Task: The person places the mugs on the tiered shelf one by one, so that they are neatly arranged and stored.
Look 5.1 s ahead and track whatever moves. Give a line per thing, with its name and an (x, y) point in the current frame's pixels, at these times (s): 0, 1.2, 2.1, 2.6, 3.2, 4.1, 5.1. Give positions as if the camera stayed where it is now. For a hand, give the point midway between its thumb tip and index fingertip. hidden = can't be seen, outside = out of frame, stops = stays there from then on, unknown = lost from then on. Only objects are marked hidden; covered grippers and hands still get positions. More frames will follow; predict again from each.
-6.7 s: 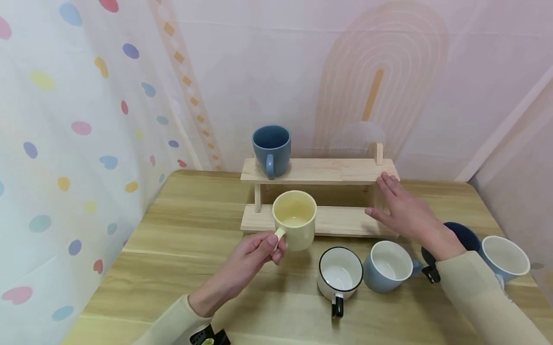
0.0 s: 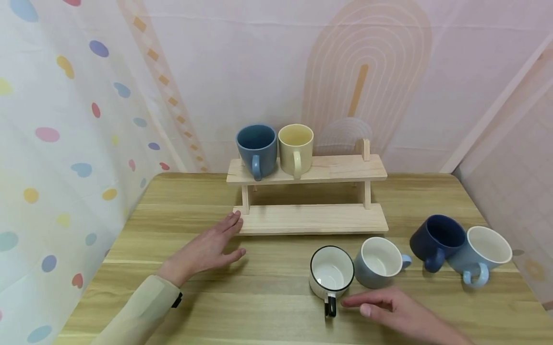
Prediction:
white mug with black rim and handle: (331, 273) (331, 275) (322, 275) (318, 276) (324, 249) (344, 192) (344, 145)
right hand: (340, 301) (321, 306) (323, 304) (322, 301) (325, 279) (339, 227) (331, 166)

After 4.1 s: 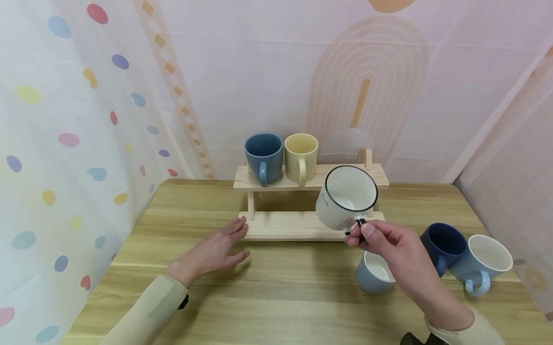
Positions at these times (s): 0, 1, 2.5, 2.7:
white mug with black rim and handle: (347, 196) (348, 152) (337, 156) (337, 156)
right hand: (342, 230) (335, 172) (320, 166) (320, 167)

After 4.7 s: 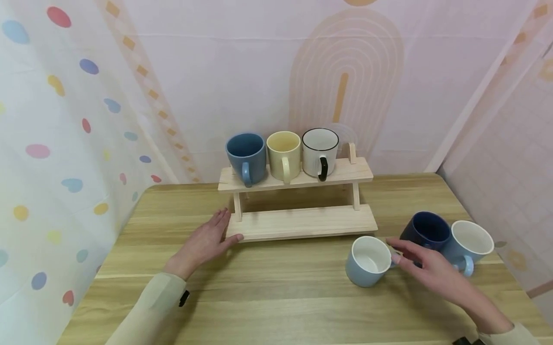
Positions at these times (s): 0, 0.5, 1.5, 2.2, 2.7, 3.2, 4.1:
small light blue mug with white interior: (369, 261) (369, 261) (364, 262) (346, 247) (319, 237) (290, 229) (263, 213)
right hand: (375, 248) (376, 256) (375, 271) (354, 259) (323, 254) (289, 250) (251, 234)

